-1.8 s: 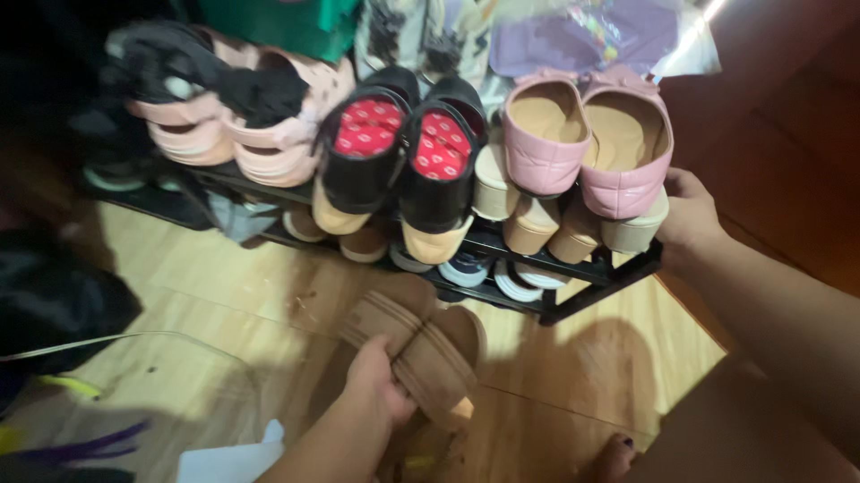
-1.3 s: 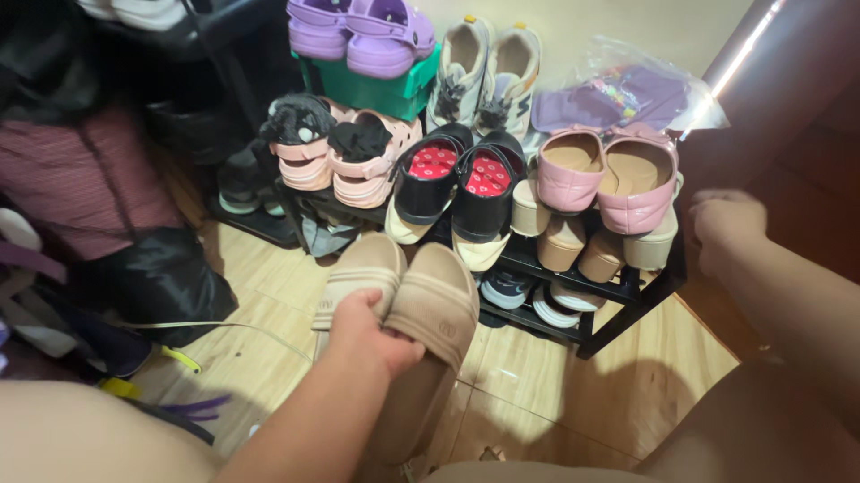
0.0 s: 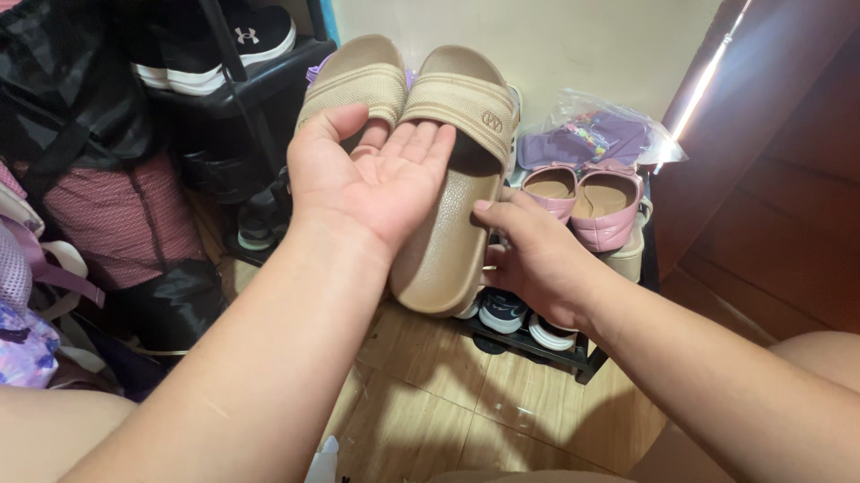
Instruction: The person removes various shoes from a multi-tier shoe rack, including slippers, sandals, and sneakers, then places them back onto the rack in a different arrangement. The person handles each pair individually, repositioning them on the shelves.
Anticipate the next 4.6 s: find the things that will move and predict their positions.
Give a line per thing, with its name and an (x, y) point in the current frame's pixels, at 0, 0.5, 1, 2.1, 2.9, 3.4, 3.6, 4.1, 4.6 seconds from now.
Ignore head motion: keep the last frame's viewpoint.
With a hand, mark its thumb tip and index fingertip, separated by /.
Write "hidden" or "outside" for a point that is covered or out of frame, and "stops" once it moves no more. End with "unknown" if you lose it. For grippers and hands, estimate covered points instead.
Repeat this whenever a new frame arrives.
pair of beige platform slides: (417, 161) (411, 151) (412, 149) (401, 254) (323, 223) (313, 194) (321, 160) (328, 190) (328, 195)
left hand: (360, 106)/(398, 102) (364, 105)/(397, 86) (342, 86)/(386, 75) (378, 170)/(415, 190) (285, 141)/(329, 163) (267, 112)/(314, 133) (267, 70)/(316, 95) (278, 98)/(323, 127) (281, 112)/(328, 135)
right hand: (481, 205)/(463, 194) (483, 194)/(463, 180) (477, 184)/(458, 184) (434, 212)/(433, 161) (506, 182)/(500, 155) (476, 210)/(470, 187) (496, 225)/(490, 202) (499, 222)/(493, 201) (495, 213)/(487, 192)

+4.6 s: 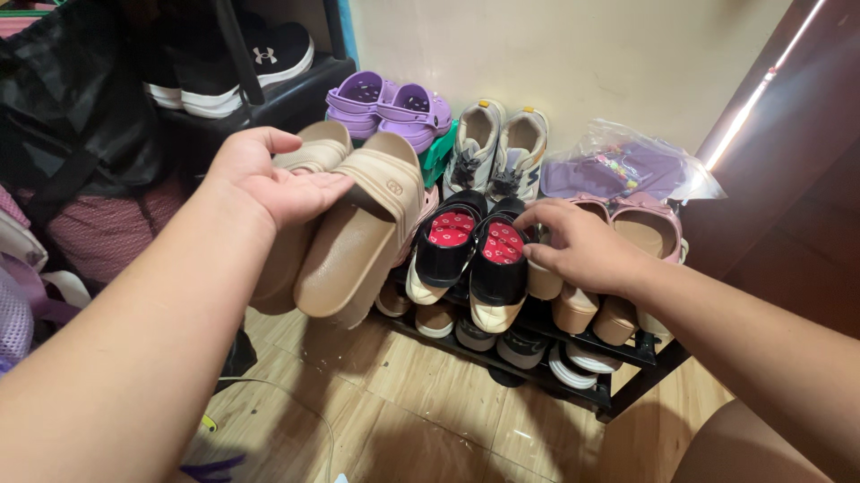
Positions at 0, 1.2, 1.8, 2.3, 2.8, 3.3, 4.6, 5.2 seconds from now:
pair of beige platform slides: (344, 221) (355, 105) (384, 82) (384, 71) (384, 81) (386, 84) (278, 238) (329, 156)
pair of purple clogs: (388, 107) (388, 107) (388, 107) (388, 107) (388, 107) (388, 107) (359, 112) (491, 61)
left hand: (300, 134)/(346, 157) (313, 1)/(356, 40) outside/(383, 30) (384, 3)/(363, 33) (360, 42)/(308, 19) (330, 75)/(291, 41) (249, 223)/(247, 235) (300, 127)/(298, 137)
right hand: (523, 250)/(515, 226) (556, 273)/(549, 233) (560, 274)/(552, 233) (562, 265)/(554, 225) (560, 270)/(555, 231) (560, 271)/(553, 232) (363, 139)/(355, 130) (518, 44)/(527, 54)

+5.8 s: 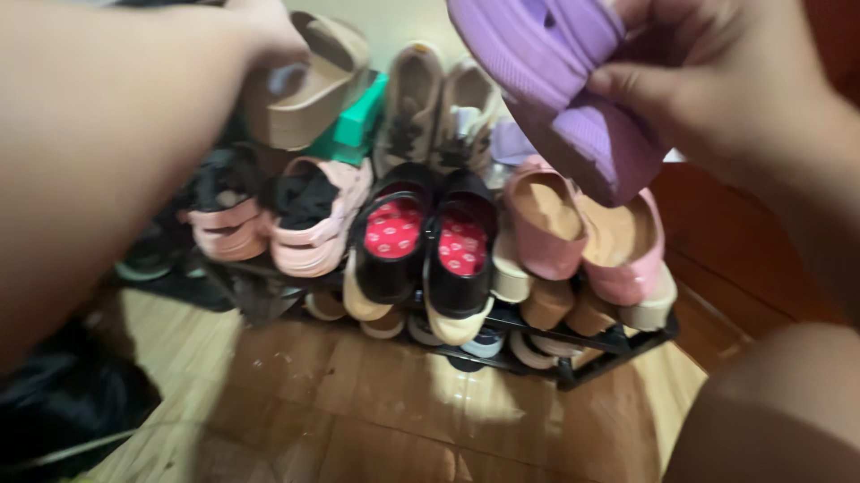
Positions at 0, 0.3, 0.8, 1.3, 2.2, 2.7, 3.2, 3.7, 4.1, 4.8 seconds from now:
pair of beige platform slides: (306, 83) (302, 69) (256, 65) (277, 105) stops
pair of purple clogs: (558, 87) (486, 100) (446, 117) (431, 155) (430, 251) (435, 269) (387, 123) (269, 8) (281, 14) (278, 51)
pair of pink ballet flats: (585, 231) (585, 231) (585, 231) (585, 231) (585, 231) (585, 231) (585, 231) (584, 227) (588, 228) (593, 256)
left hand: (282, 45)/(273, 30) (270, 95)/(260, 48) (263, 127)/(170, 73) (370, 164)/(359, 53) (443, 290)/(482, 229) (478, 383)/(449, 304) (395, 260)/(359, 167) (276, 91)/(256, 18) (250, 73)/(248, 10) (383, 240)/(376, 166)
right hand: (595, 79)/(584, 49) (524, 122)/(518, 98) (511, 166)/(502, 135) (472, 193)/(449, 148) (493, 306)/(478, 287) (498, 381)/(510, 282) (571, 248)/(610, 185) (544, 287)/(565, 223) (547, 285)/(566, 222) (638, 273)/(623, 248)

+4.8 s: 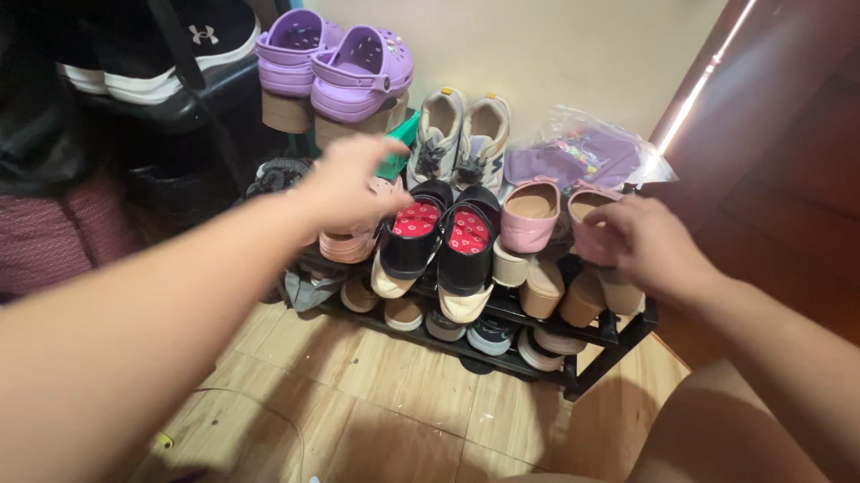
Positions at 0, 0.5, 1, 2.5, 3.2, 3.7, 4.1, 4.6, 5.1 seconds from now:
pair of pink ballet flats: (562, 219) (588, 224) (604, 225) (465, 339) (403, 398) (399, 460) stops
cream block-heel sandal: (509, 262) (509, 262) (509, 262) (509, 262) (509, 262) (509, 262) (540, 233) stops
cream block-heel sandal: (623, 293) (623, 293) (623, 293) (623, 293) (623, 293) (636, 254) (635, 240) (628, 230) (617, 235)
left hand: (403, 203)/(401, 151) (523, 268)/(529, 208) (536, 272)/(522, 208) (452, 400)/(467, 362) (425, 416)/(404, 398) (479, 296)/(484, 266) (509, 266)/(516, 239) (524, 272)/(523, 243) (539, 272)/(518, 241)
right hand: (603, 239)/(591, 221) (591, 276)/(615, 225) (598, 292)/(627, 220) (495, 415)/(459, 321) (544, 268)/(528, 214) (597, 304)/(599, 244) (589, 312)/(587, 257) stops

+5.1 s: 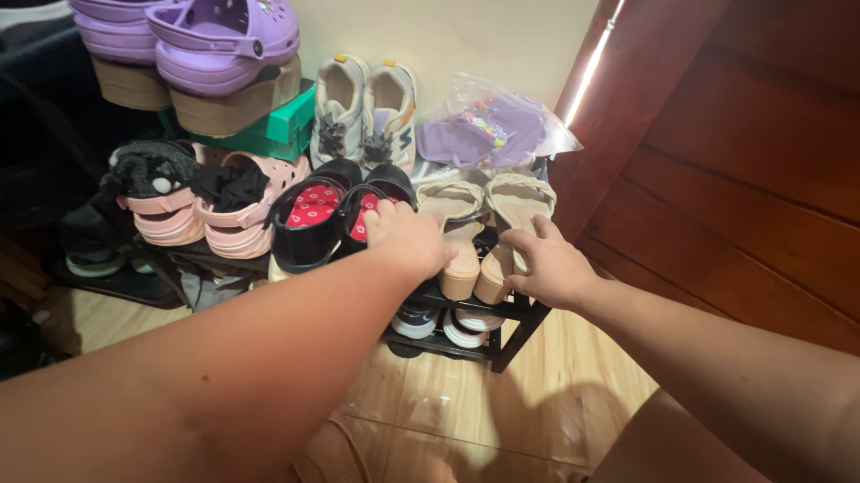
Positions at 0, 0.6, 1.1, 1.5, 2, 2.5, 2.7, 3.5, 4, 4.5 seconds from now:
cream block-heel sandal: (443, 211) (418, 145) (190, 397) (305, 448) (317, 421) (293, 392) (296, 404) (319, 416) stops
cream block-heel sandal: (521, 215) (521, 212) (519, 212) (510, 147) (388, 393) (379, 398) (384, 452) stops
left hand: (454, 256)/(432, 223) (392, 112)/(384, 90) (223, 309)/(184, 295) (299, 426)/(256, 423) (306, 420)/(290, 428) (276, 420)/(263, 408) (291, 427)/(276, 405) (381, 382)/(376, 361) (367, 407)/(360, 385) (371, 414)/(365, 391)
right hand: (510, 287)/(504, 236) (512, 282)/(502, 235) (511, 278)/(505, 230) (520, 190)/(517, 150) (392, 399)/(381, 379) (374, 427)/(369, 378) (404, 366)/(398, 326) (499, 329)/(496, 290) (457, 282)/(453, 237) (448, 281)/(440, 251)

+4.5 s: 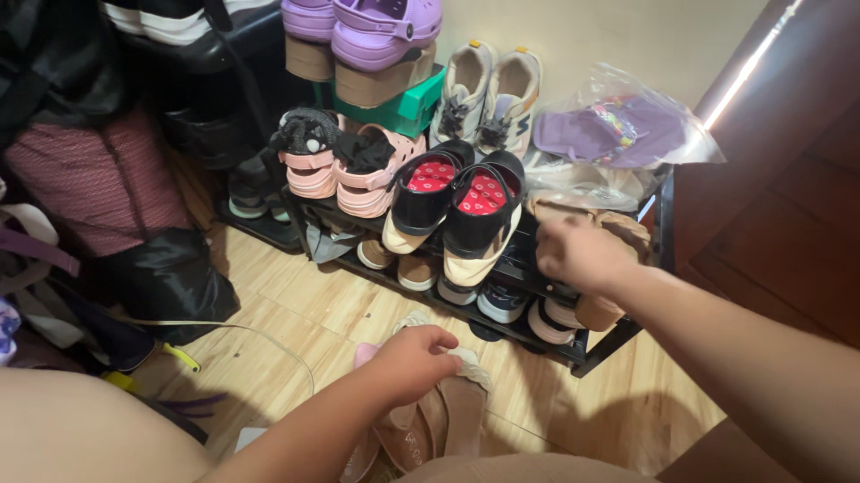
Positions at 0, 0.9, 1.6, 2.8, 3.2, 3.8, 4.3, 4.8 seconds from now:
tan braided block-heel sandal: (558, 231) (552, 234) (554, 242) (554, 242) (554, 235) (605, 224) (597, 218) (541, 199)
tan braided block-heel sandal: (613, 264) (613, 264) (613, 264) (612, 240) (629, 270) stops
left hand: (453, 367)/(448, 347) (433, 397)/(430, 380) (432, 401)/(428, 389) (425, 410)/(422, 398) (429, 409)/(426, 394) (518, 164)/(509, 167) (525, 152)/(484, 179) (467, 155)/(464, 138)
right hand: (544, 266)/(541, 236) (545, 283)/(525, 261) (690, 126)/(709, 136) (594, 298)/(594, 261) (526, 282)/(531, 243) (704, 241)/(681, 219) (723, 218)/(685, 205) (641, 222)/(595, 184)

